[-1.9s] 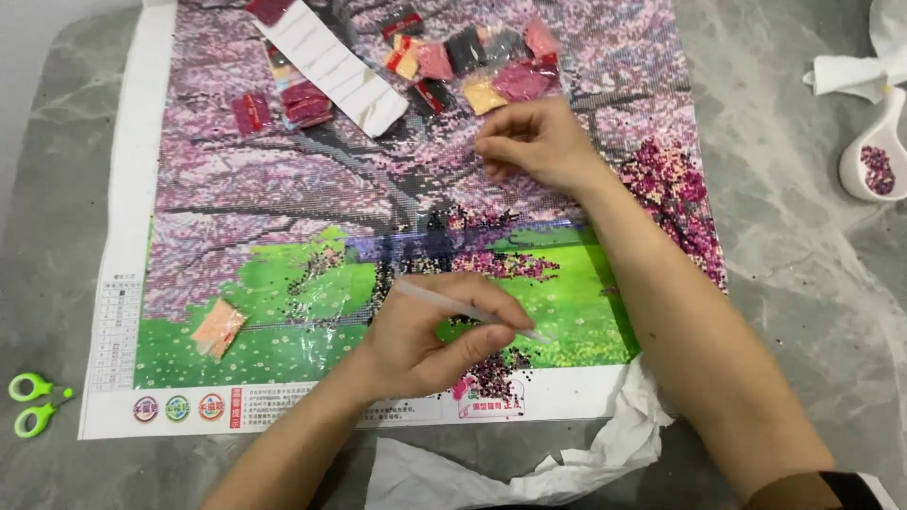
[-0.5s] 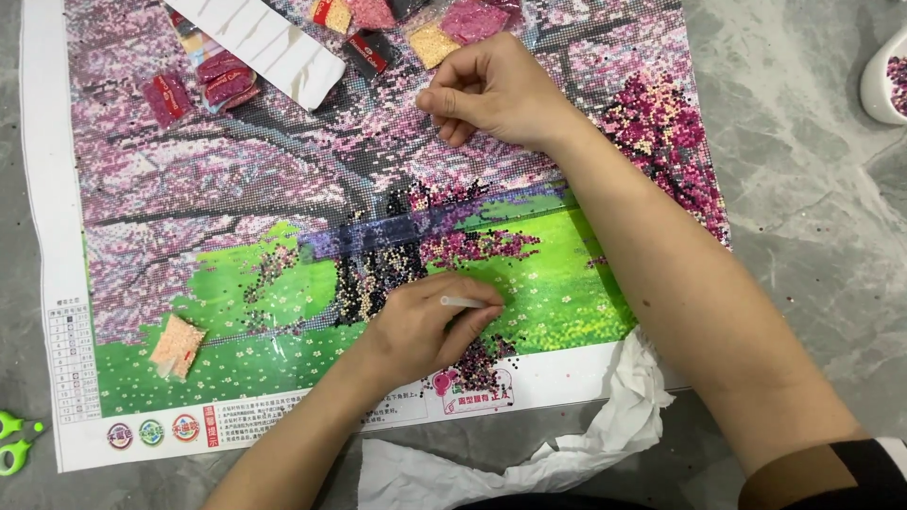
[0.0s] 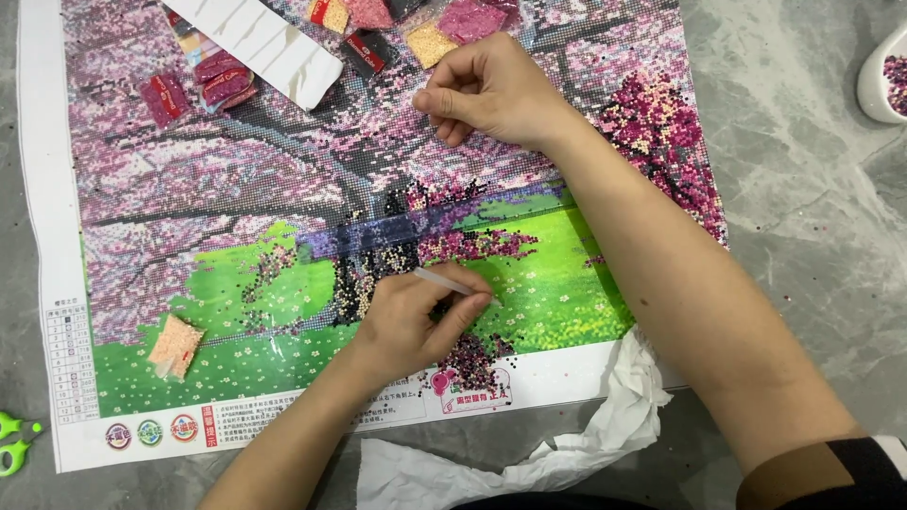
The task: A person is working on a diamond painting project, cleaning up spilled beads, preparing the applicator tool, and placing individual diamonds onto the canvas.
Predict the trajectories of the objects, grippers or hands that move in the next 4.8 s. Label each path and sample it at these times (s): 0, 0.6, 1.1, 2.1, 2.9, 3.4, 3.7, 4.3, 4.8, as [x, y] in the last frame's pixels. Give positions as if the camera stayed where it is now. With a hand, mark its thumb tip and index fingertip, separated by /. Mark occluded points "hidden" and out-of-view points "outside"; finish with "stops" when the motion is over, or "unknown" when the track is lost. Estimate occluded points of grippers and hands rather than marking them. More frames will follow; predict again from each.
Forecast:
translucent white applicator pen: [455, 286] [459, 291] [460, 291] [425, 324] [414, 367] outside hidden outside outside
left hand: [485, 301]/[487, 291] [484, 301]/[486, 292] [488, 302]/[489, 293] [451, 348]/[469, 344] [444, 389]/[454, 393] outside unknown
right hand: [414, 104]/[423, 113] [414, 106]/[423, 113] [415, 107]/[422, 113] [413, 115]/[421, 113] [415, 127]/[427, 116] [409, 104]/[401, 93] [439, 297]/[425, 255] [407, 355]/[381, 316] [403, 337]/[378, 322]

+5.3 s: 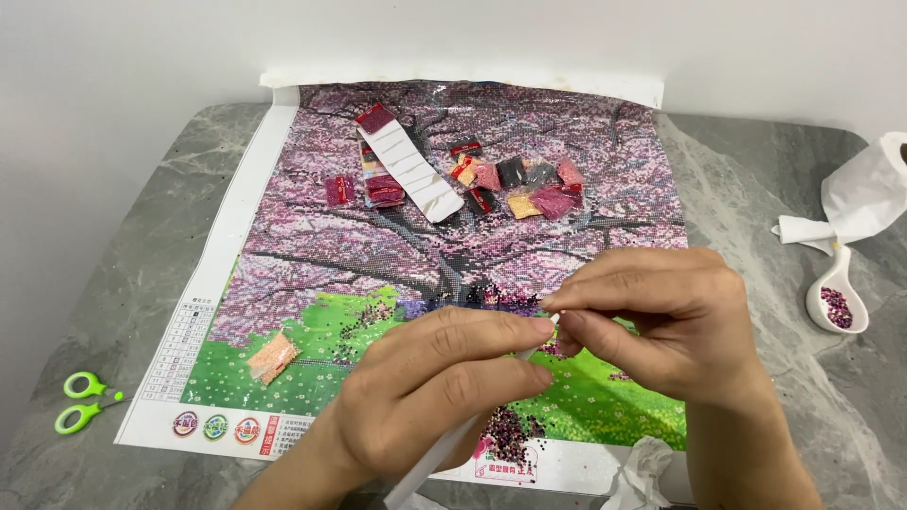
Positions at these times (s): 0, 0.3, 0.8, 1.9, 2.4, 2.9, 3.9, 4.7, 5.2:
translucent white applicator pen: [465, 422] [439, 409] [434, 308] [442, 314] [445, 327] [434, 318] [462, 239] [446, 244] [449, 245]
left hand: [514, 395]/[542, 375] [494, 378]/[524, 375] [479, 327]/[497, 302] [485, 334]/[507, 312] [492, 335]/[506, 317] [481, 335]/[495, 313] [481, 259]/[486, 248] [462, 263]/[464, 249] [464, 262]/[464, 246]
right hand: [561, 313]/[550, 302] [560, 318]/[554, 309] [544, 334]/[544, 324] [543, 323]/[536, 312] [542, 322]/[537, 311] [551, 293]/[540, 287] [533, 232]/[524, 225] stops

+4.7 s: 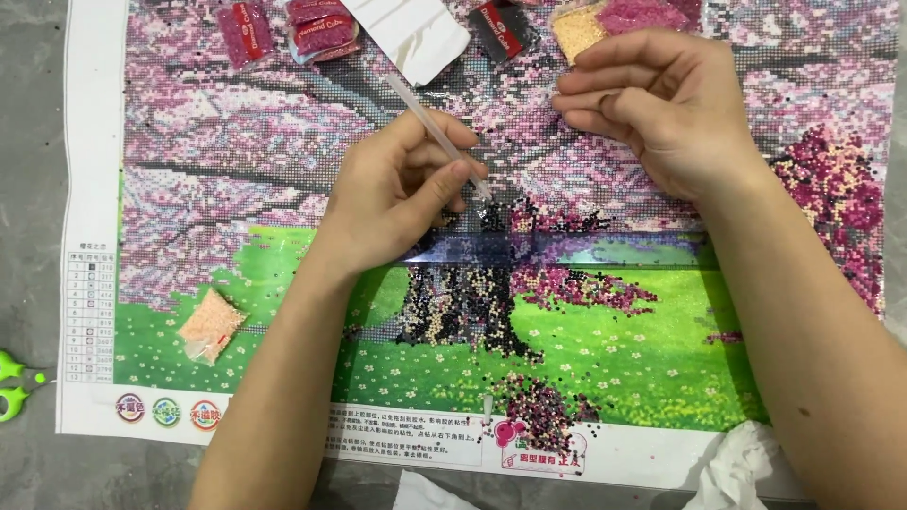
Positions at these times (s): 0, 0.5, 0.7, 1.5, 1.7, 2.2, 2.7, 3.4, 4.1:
translucent white applicator pen: [438, 135] [444, 136] [446, 136] [446, 135] [446, 134] [411, 116] [418, 119] [425, 121] [447, 139]
left hand: [469, 170]/[471, 141] [473, 168]/[472, 134] [474, 167]/[473, 134] [473, 168]/[475, 137] [473, 166]/[474, 136] [441, 137]/[438, 112] [446, 142]/[443, 116] [457, 156]/[458, 128] [473, 170]/[466, 154]
right hand: [598, 102]/[577, 64] [596, 98]/[575, 68] [594, 97]/[575, 67] [584, 95]/[570, 74] [583, 95]/[567, 76] [496, 201]/[492, 187] [488, 204]/[486, 196] [502, 201]/[499, 190] [517, 213]/[501, 200]

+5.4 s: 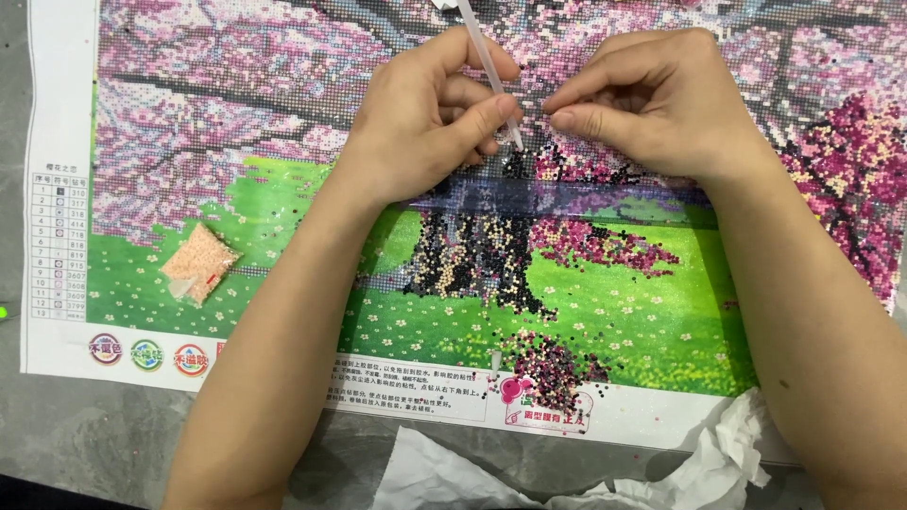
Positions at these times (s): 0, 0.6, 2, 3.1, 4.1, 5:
translucent white applicator pen: [490, 71] [491, 70] [507, 83] [496, 57] stops
left hand: [514, 106]/[509, 80] [513, 106]/[508, 81] [535, 129]/[541, 82] [542, 89]/[540, 65] stops

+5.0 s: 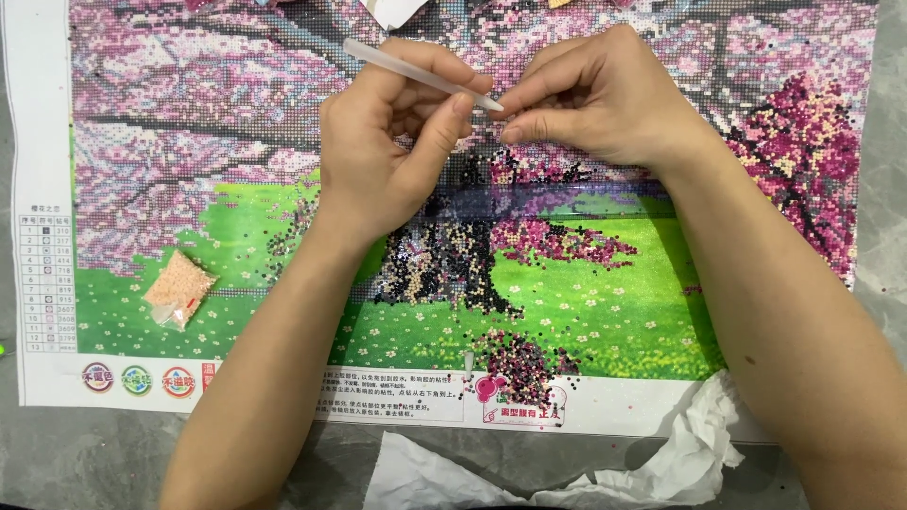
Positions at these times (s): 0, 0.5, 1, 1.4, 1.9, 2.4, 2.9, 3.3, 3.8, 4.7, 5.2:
translucent white applicator pen: [424, 76] [444, 87] [457, 95] [459, 96] [462, 97] [464, 99] [468, 103] [469, 104] [465, 103] [466, 105] [459, 100]
left hand: [468, 99]/[468, 77] [482, 113]/[482, 98] [486, 117]/[486, 106] [490, 123]/[489, 106] [494, 123]/[493, 111] [496, 122]/[496, 110] [498, 127]/[499, 116] [499, 130]/[499, 119] [497, 131]/[497, 117] [501, 134]/[496, 120] [494, 126]/[493, 113]
right hand: [502, 138]/[498, 109] [538, 40]/[520, 33] [550, 30]/[549, 50] [546, 34]/[547, 59] [542, 38]/[546, 55] [538, 38]/[543, 50] [537, 38]/[543, 53] [537, 41]/[543, 55] [548, 51]/[560, 69] [521, 114]/[534, 97] [525, 131]/[591, 110]

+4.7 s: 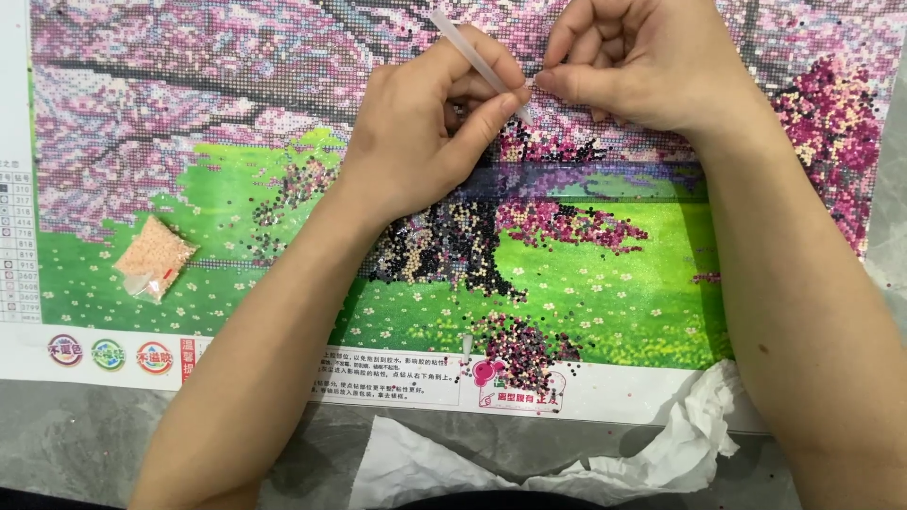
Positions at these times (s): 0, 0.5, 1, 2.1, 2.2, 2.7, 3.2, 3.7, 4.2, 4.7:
right hand: [535, 83]/[551, 64] [539, 101]/[613, 81] [539, 111]/[625, 90] [536, 124]/[624, 99] stops

